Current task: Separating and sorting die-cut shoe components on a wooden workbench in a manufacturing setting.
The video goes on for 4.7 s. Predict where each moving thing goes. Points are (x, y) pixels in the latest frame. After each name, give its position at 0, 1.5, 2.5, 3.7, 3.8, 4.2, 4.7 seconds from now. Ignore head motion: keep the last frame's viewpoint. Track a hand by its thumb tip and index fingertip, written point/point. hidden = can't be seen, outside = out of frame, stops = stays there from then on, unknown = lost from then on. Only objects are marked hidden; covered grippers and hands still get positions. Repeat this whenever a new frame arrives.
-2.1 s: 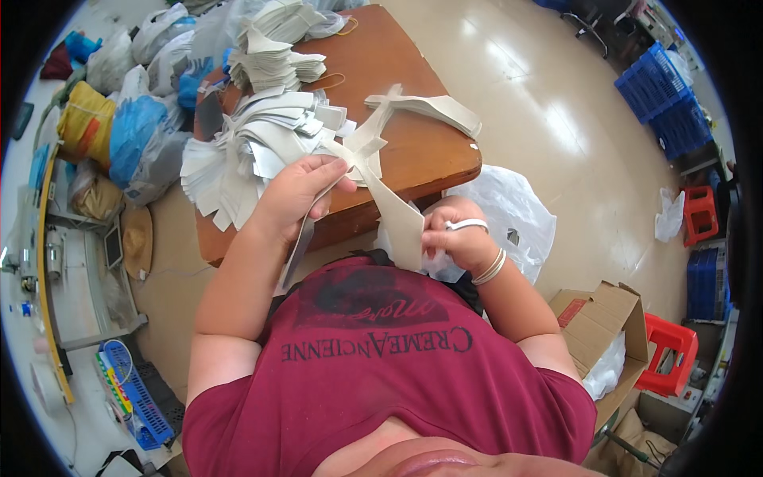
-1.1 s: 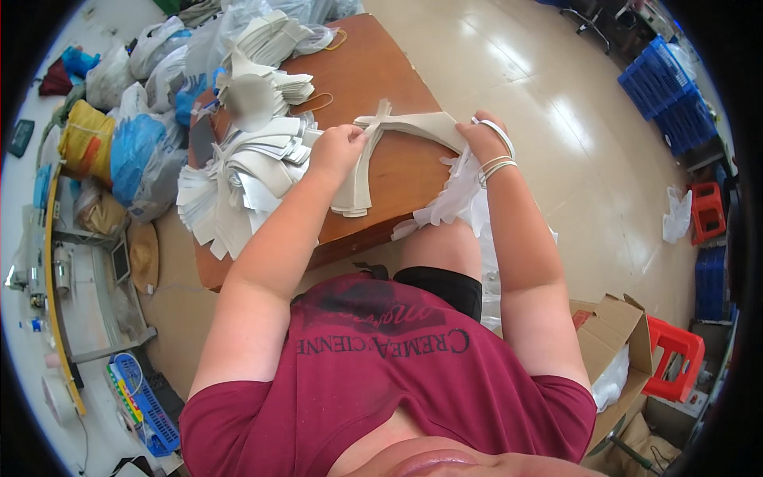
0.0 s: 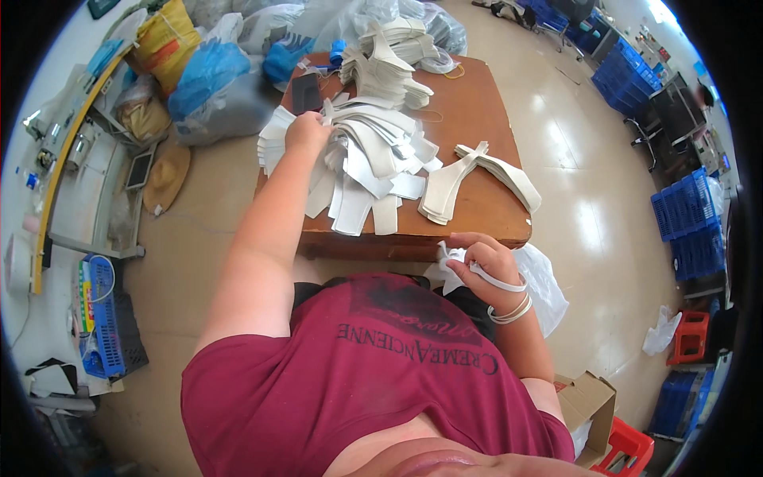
cream Y-shaped die-cut shoe piece: (328, 116) (423, 260) (417, 251) (409, 250) (411, 250) (406, 232) (384, 231)
bunch of thin white backing papers: (451, 265) (414, 291) (410, 288) (406, 285) (406, 285) (399, 281) (388, 274)
left hand: (333, 128)/(317, 119) (402, 273)/(424, 269) (410, 262)/(413, 253) (399, 246)/(409, 240) (397, 243)/(408, 238) (399, 237)/(410, 226) (367, 198)/(380, 199)
right hand: (452, 265)/(474, 263) (436, 278)/(433, 273) (423, 274)/(423, 265) (416, 271)/(414, 260) (417, 271)/(415, 261) (420, 265)/(415, 254) (410, 305)/(414, 299)

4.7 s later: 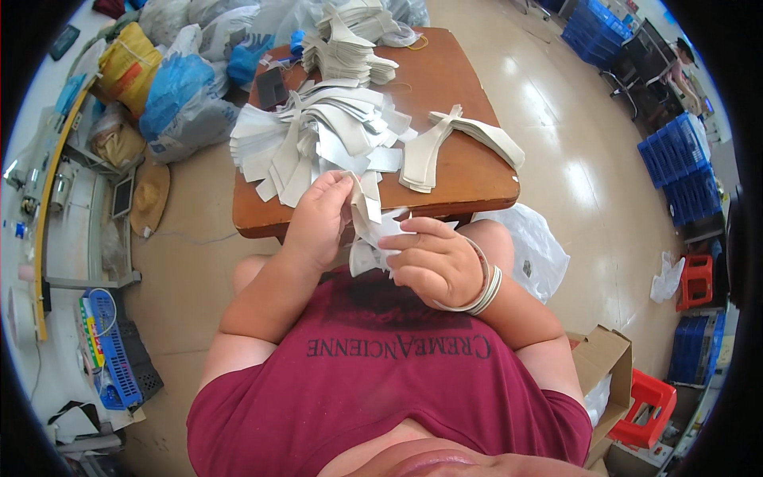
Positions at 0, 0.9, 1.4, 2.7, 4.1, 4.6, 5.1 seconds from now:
cream Y-shaped die-cut shoe piece: (364, 205) (380, 158) (435, 167) (451, 120) stops
bunch of thin white backing papers: (373, 248) (479, 259) (464, 249) (488, 209) (390, 250) (411, 270) (416, 266)
left hand: (343, 176)/(356, 176) (372, 159)/(373, 138) (422, 165)/(425, 147) (436, 147)/(430, 122) (321, 117)/(317, 86) (404, 236)/(409, 222) (414, 238)/(420, 229)
right hand: (402, 277)/(404, 270) (506, 244)/(519, 246) (482, 223)/(498, 228) (494, 154)/(506, 157) (419, 277)/(417, 272) (424, 257)/(427, 253) (433, 248)/(431, 240)

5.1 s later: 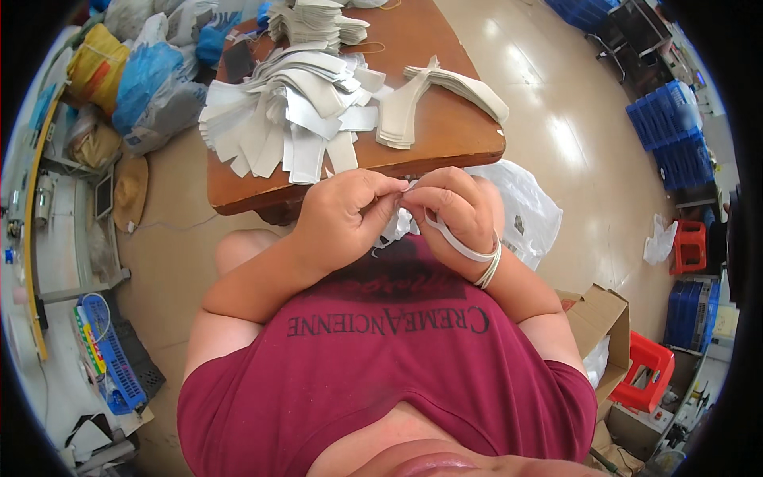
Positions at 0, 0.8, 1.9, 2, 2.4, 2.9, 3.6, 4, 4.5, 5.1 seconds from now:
cream Y-shaped die-cut shoe piece: (407, 191) (406, 201) (395, 176) (390, 168) (359, 167) (379, 163) (234, 103) (426, 144) (420, 131) (437, 74)
bunch of thin white backing papers: (398, 227) (398, 231) (392, 223) (389, 221) (382, 216) (388, 221) (512, 199) (475, 201) (443, 198) (466, 161)
left hand: (394, 196)/(400, 186) (394, 203)/(400, 193) (388, 181)/(390, 173) (381, 171)/(386, 170) (351, 146)/(362, 153) (375, 165)/(383, 172) (224, 94)/(233, 98) (409, 146)/(411, 138) (398, 126)/(403, 101) (417, 90)/(418, 77)
right hand: (416, 206)/(412, 197) (422, 209)/(418, 197) (408, 200)/(405, 189) (408, 201)/(405, 191) (406, 227)/(409, 225) (419, 207)/(411, 217) (563, 229)/(563, 225) (482, 198)/(495, 197) (483, 189)/(499, 195) (493, 90)/(501, 93)

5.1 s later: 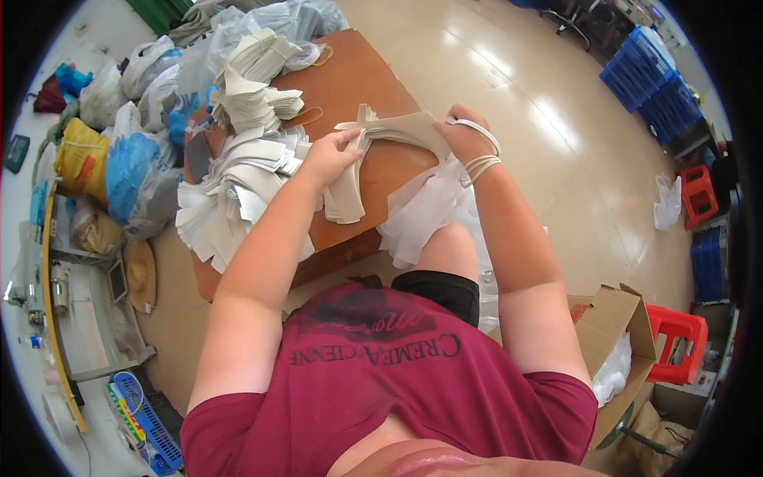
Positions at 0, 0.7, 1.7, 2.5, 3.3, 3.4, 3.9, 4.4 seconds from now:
cream Y-shaped die-cut shoe piece: (374, 126) (371, 128) (359, 135) stops
cream Y-shaped die-cut shoe piece: hidden hidden (222, 189) (322, 299) (308, 265) (302, 270) (334, 283) (332, 287)
bunch of thin white backing papers: (427, 209) (426, 208) (359, 270) (332, 273) (332, 300) (329, 300) (340, 312) (341, 310)
left hand: (359, 150)/(360, 134) (360, 149)/(356, 129) (223, 195)/(212, 189) (315, 321)/(314, 313) (295, 263)/(291, 249) (290, 263)/(286, 253) (327, 293)/(331, 287) (325, 295)/(329, 286)
right hand: (436, 125)/(447, 124) (437, 145)/(446, 136) (392, 271)/(387, 269) (328, 321)/(332, 315) (341, 295)/(340, 294) (348, 306)/(339, 308) (351, 296)/(337, 298) (348, 292)/(333, 294)

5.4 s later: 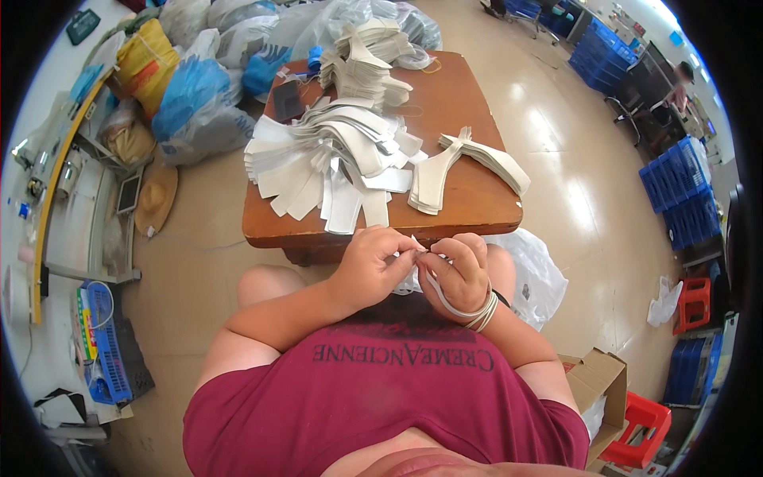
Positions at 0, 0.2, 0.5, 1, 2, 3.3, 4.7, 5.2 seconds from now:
cream Y-shaped die-cut shoe piece: (418, 247) (415, 244) (417, 237) (397, 236) (327, 154) (432, 219) (324, 151) (505, 247)
bunch of thin white backing papers: (410, 280) (406, 279) (409, 276) (401, 271) (497, 273) (424, 265) (522, 286) (502, 287)
left hand: (412, 253)/(416, 249) (411, 246)/(415, 246) (415, 240)/(423, 243) (384, 213)/(396, 224) (309, 153)/(327, 141) (412, 222)/(417, 216) (307, 150)/(312, 157) (471, 225)/(472, 230)
right hand: (424, 265)/(425, 257) (424, 261)/(421, 254) (423, 257)/(422, 249) (418, 274)/(422, 274) (540, 299)/(552, 296) (438, 240)/(455, 248) (559, 310)/(567, 310) (514, 286)/(514, 272)

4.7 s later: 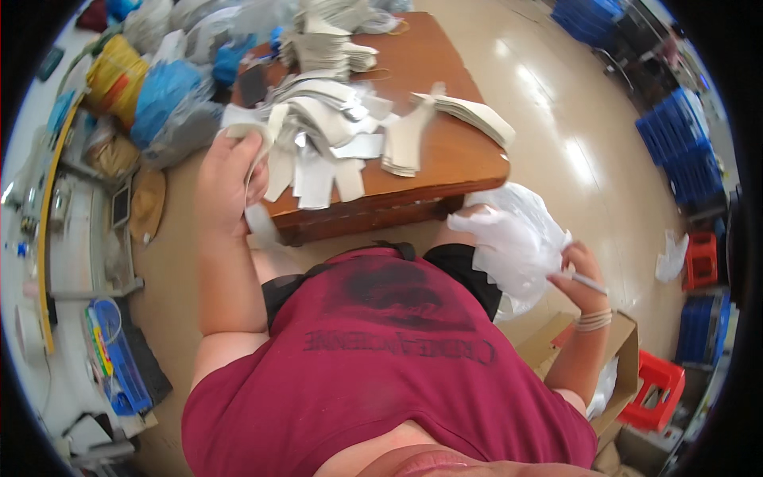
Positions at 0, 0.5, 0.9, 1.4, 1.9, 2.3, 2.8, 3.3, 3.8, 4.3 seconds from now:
cream Y-shaped die-cut shoe piece: (262, 134) (468, 204) (444, 127) (428, 133) (433, 95) (433, 93) (435, 104) (433, 102) (429, 102) (424, 101)
bunch of thin white backing papers: (515, 244) (485, 249) (487, 224) (479, 228) (472, 186) (474, 183) (474, 187) (468, 192) (463, 192) (456, 199)
left hand: (251, 136)/(258, 142) (431, 184)/(435, 189) (396, 107)/(404, 111) (394, 133)/(385, 105) (421, 104)/(394, 79) (411, 104)/(406, 93) (421, 126)/(416, 95) (409, 134)/(416, 98) (412, 150)/(396, 118) (287, 140)/(286, 134)
right hand: (558, 268)/(566, 267) (498, 246)/(499, 230) (420, 249)/(415, 220) (497, 173)/(513, 178) (492, 121)/(503, 128) (491, 113)/(500, 120) (496, 123)/(503, 127) (489, 124)/(498, 123) (480, 131)/(496, 132) (441, 213)/(448, 203)

